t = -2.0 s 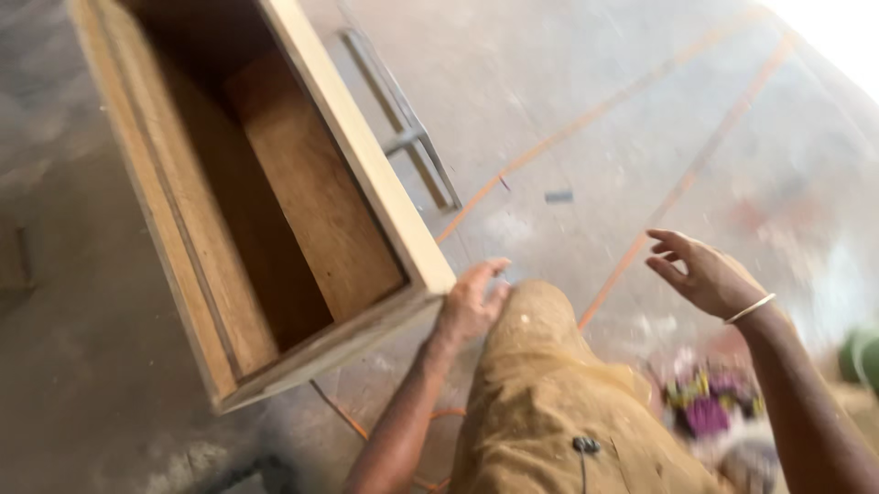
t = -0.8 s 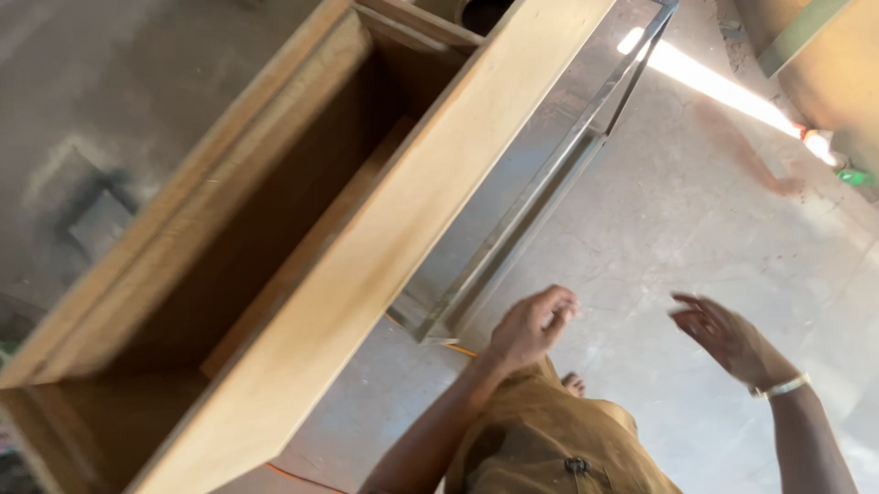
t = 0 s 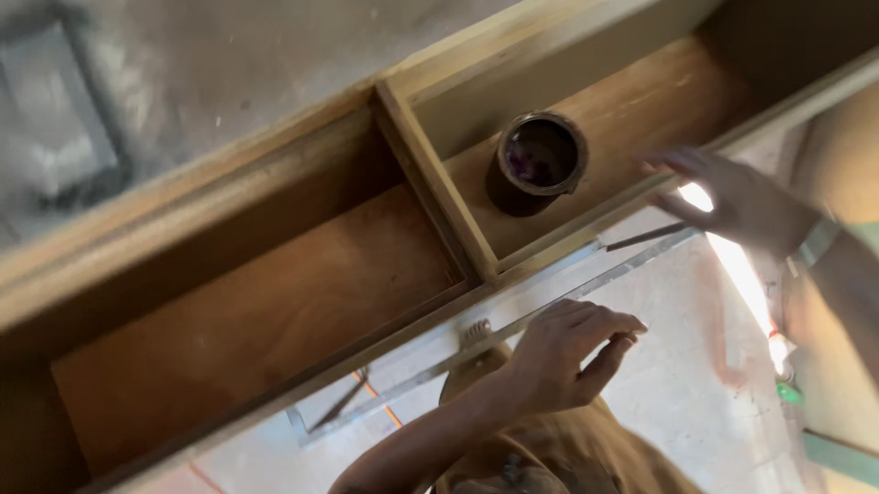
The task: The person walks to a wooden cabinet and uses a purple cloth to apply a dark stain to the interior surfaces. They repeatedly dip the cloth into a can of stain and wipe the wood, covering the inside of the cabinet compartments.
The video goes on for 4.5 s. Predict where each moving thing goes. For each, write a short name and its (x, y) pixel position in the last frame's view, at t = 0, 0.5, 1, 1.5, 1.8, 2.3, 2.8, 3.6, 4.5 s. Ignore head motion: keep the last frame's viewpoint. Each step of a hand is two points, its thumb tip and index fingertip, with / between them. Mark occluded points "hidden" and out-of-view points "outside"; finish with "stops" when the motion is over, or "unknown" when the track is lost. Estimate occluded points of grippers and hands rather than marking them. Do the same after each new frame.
purple striped cloth: (523, 161) (538, 164) (548, 166) (556, 168) (533, 171) (534, 167) (530, 156) (533, 174) (575, 133)
left hand: (624, 340)/(637, 329) (563, 190)/(561, 170) (548, 165)/(531, 152) (554, 161)/(537, 160) (557, 161)/(538, 166) (584, 159)/(562, 159) (573, 163)/(554, 151) (552, 164)/(542, 164) (562, 160)/(547, 163)
right hand: (658, 208)/(643, 157) (554, 184)/(541, 174) (523, 190)/(516, 189) (543, 182)/(538, 183) (542, 173)/(527, 169) (550, 172)/(542, 167) (535, 169)/(534, 156) (539, 183)/(524, 182) (548, 131)/(532, 138)

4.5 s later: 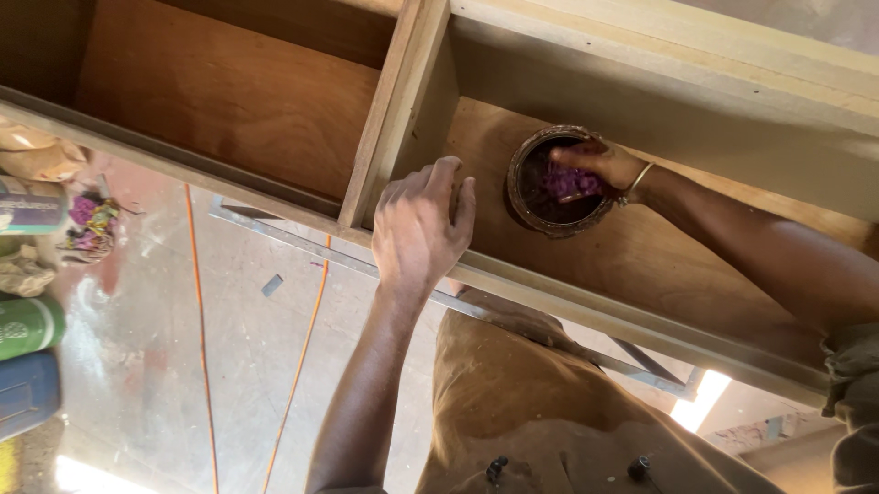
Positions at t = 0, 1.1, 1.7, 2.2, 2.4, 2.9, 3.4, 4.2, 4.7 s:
purple striped cloth: (571, 181) (543, 180) (543, 174) (574, 168) (570, 175) hidden hidden hidden (560, 181)
right hand: (560, 157)/(552, 152) (547, 198)/(536, 179) (533, 191)/(540, 172) (555, 167)/(551, 147) (555, 190)/(553, 180) (569, 195)/(570, 184) (565, 195)/(560, 187) (552, 195)/(550, 183) (545, 178)/(535, 153)

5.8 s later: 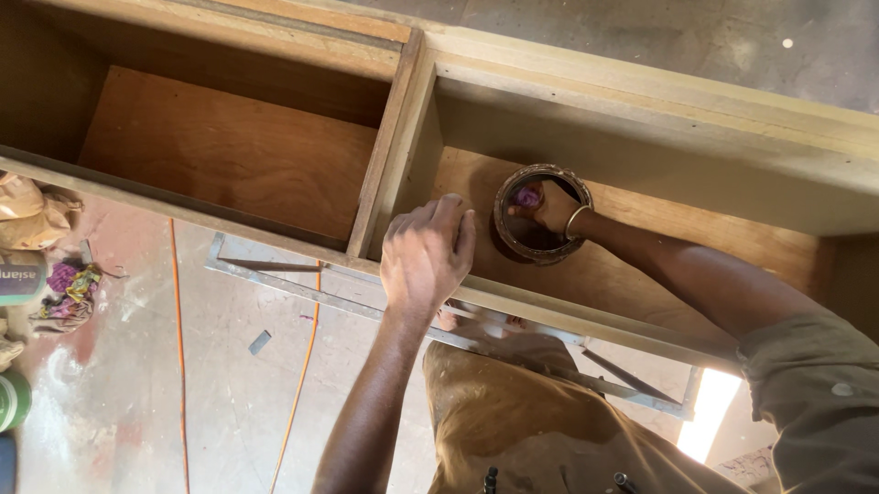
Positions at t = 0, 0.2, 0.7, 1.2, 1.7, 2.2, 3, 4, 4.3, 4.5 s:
purple striped cloth: (529, 198) (535, 195) (603, 191) (671, 193) (668, 195) (713, 197) (807, 237) outside outside outside
left hand: (466, 213)/(456, 214) (466, 213)/(456, 215) (519, 232)/(523, 208) (655, 204)/(666, 167) (621, 180)/(638, 174) (675, 157)/(693, 158) (712, 208)/(746, 179) outside outside outside
right hand: (508, 212)/(511, 193) (519, 212)/(521, 190) (599, 185)/(590, 165) (697, 212)/(686, 174) (804, 167)/(786, 162) (750, 211)/(767, 147) outside outside outside outside

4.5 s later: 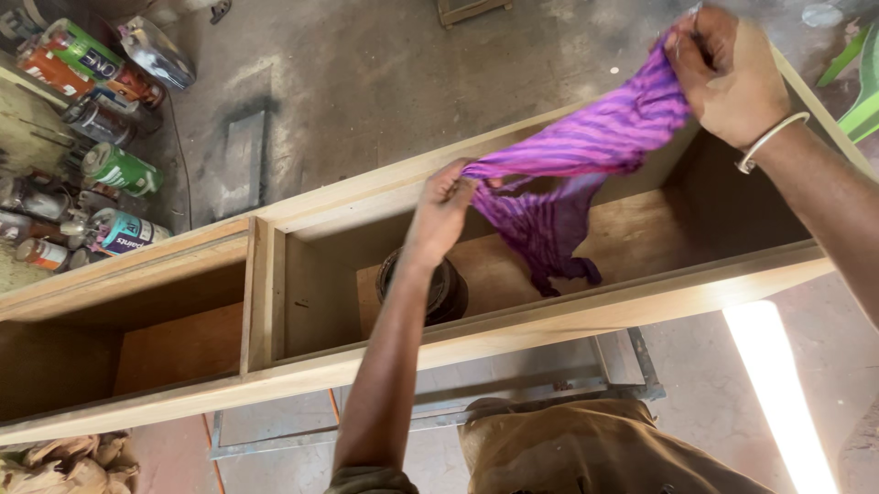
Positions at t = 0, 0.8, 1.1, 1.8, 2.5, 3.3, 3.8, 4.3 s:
purple striped cloth: (570, 165) (529, 212) (499, 217) (482, 198) (530, 218) (479, 217) (488, 230) (465, 224)
left hand: (482, 179)/(498, 175) (402, 186)/(413, 192) (344, 180)/(364, 192) (427, 197)/(442, 197) (496, 189)/(514, 167) (435, 204)/(447, 188) (436, 216)/(440, 198) (442, 219)/(451, 204)
right hand: (672, 42)/(673, 54) (611, 195)/(606, 196) (667, 125)/(665, 131) (488, 227)/(460, 128) (561, 166)/(515, 201) (538, 186)/(508, 197) (506, 187)/(491, 187) (511, 186)/(504, 170)

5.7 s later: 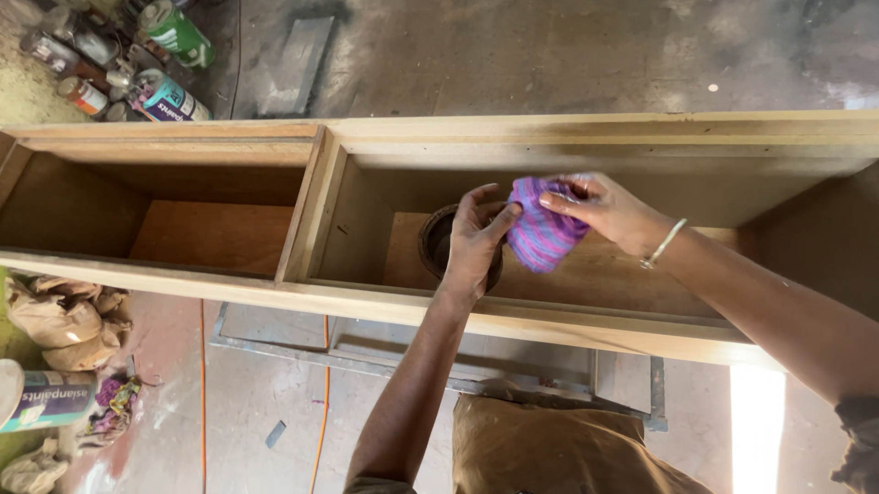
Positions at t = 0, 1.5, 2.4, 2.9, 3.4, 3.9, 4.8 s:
purple striped cloth: (545, 224) (465, 257) (453, 230) (485, 222) (322, 241) (310, 232) (337, 139)
left hand: (514, 210)/(500, 187) (341, 218)/(342, 201) (332, 214)/(337, 201) (322, 211)/(324, 194) (240, 209)/(265, 209) (231, 213)/(272, 211) (275, 205)/(275, 204)
right hand: (543, 200)/(537, 198) (466, 257)/(454, 251) (446, 232)/(445, 223) (478, 236)/(482, 226) (339, 258)/(313, 238) (326, 250)/(313, 249) (345, 148)/(328, 136)

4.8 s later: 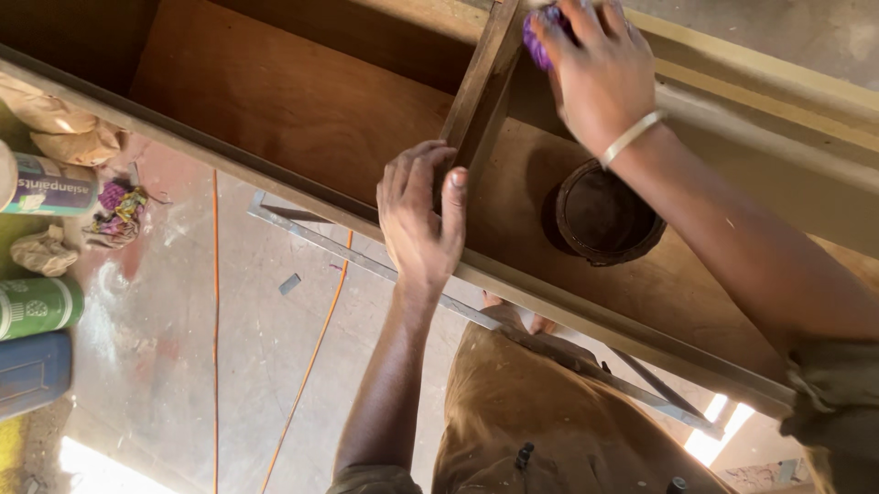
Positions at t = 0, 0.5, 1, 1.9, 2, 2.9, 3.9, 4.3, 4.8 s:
purple striped cloth: (544, 36) (530, 58) (538, 31) (596, 214) (599, 225) (617, 69) outside (760, 98) outside
left hand: (459, 166)/(447, 152) (476, 171)/(467, 139) (478, 171)/(471, 135) (492, 166)/(483, 127) (492, 165)/(484, 125) (563, 224)/(569, 187) (575, 255)/(579, 204) (644, 312)/(658, 255) (712, 327)/(714, 268)
right hand: (548, 54)/(533, 27) (541, 85)/(524, 45) (554, 53)/(546, 16) (594, 217)/(591, 207) (604, 220)/(588, 199) (622, 103)/(616, 45) outside/(862, 147) (731, 115)/(738, 81) outside

